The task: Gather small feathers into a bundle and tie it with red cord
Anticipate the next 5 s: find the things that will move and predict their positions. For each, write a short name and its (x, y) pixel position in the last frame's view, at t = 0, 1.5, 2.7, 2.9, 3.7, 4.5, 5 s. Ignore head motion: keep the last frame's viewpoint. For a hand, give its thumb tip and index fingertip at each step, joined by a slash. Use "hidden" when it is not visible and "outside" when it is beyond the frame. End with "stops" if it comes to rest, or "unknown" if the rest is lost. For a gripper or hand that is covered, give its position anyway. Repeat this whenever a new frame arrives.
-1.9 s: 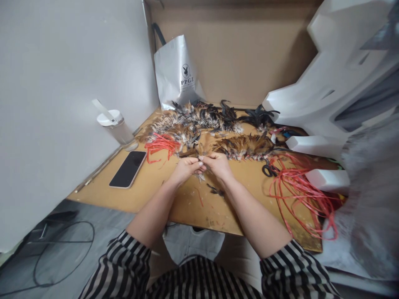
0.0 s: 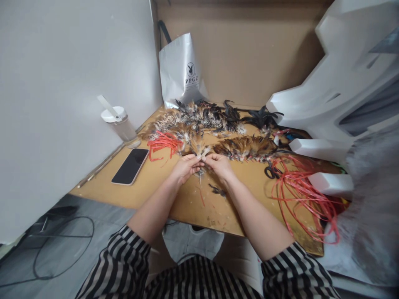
small bundle of brown feathers: (199, 149) (192, 144) (199, 150) (199, 150) (193, 144) (201, 148) (201, 149)
right hand: (202, 157)/(206, 162) (210, 179)/(212, 182) (202, 160)/(205, 164) (201, 161)/(204, 164) (204, 162)/(204, 162) (203, 155)/(205, 156) (204, 155)/(205, 158)

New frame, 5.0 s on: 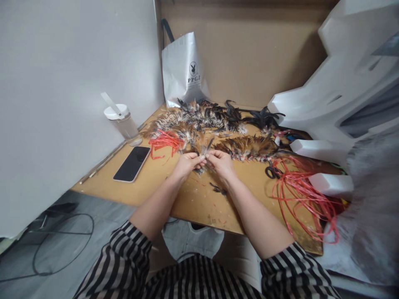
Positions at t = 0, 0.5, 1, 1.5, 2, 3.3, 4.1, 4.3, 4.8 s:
small bundle of brown feathers: (203, 148) (202, 148) (203, 148) (204, 148) (200, 147) (188, 141) (178, 144) stops
left hand: (205, 157)/(205, 161) (205, 157)/(205, 160) (210, 161)/(210, 165) (210, 159)/(210, 165) (205, 156)/(205, 161) (193, 150)/(194, 153) (183, 151)/(183, 150) stops
right hand: (206, 154)/(207, 157) (205, 154)/(207, 156) (209, 156)/(210, 157) (212, 152)/(211, 157) (208, 155)/(208, 157) (202, 172)/(201, 173) (205, 170)/(204, 172) (205, 173)/(206, 176) (207, 168)/(209, 170)

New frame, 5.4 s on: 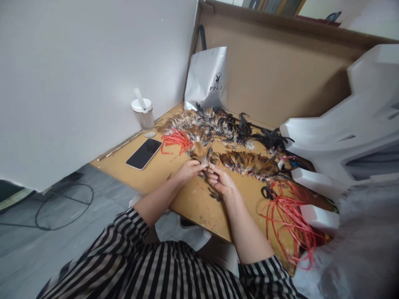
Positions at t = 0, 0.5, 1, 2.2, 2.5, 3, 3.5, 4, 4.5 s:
small bundle of brown feathers: (201, 155) (202, 155) (202, 155) (205, 158) (205, 158) (191, 148) (191, 147) (201, 156) (201, 156)

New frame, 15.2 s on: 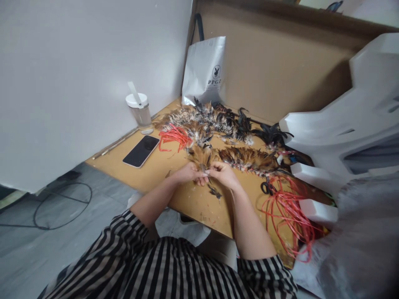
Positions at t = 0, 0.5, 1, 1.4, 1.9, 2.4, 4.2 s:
left hand: (208, 175)/(207, 181) (210, 179)/(207, 185) (210, 178)/(209, 182) (209, 173)/(209, 174) (207, 170)/(206, 173) (202, 162)/(203, 164) (206, 167)/(204, 170)
right hand: (205, 172)/(210, 172) (203, 172)/(211, 174) (203, 170)/(206, 173) (207, 166)/(207, 165) (207, 165)/(209, 168) (210, 164)/(209, 165) unknown

